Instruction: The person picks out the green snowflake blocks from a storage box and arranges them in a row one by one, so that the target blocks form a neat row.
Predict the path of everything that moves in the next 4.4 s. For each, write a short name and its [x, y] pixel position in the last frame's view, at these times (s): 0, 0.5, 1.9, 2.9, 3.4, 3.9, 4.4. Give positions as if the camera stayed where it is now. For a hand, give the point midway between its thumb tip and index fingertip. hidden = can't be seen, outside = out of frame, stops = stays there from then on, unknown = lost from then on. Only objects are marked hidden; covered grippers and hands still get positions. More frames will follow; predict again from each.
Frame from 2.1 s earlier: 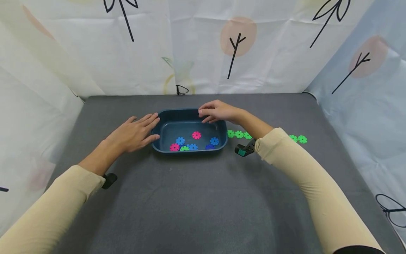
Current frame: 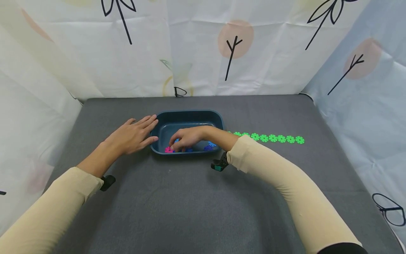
green snowflake block: hidden hidden [243, 145] [303, 129] [307, 135] [308, 140] [308, 140]
right hand: [168, 148] [169, 150] [239, 138] [308, 124] [312, 134] [313, 139] [313, 139]

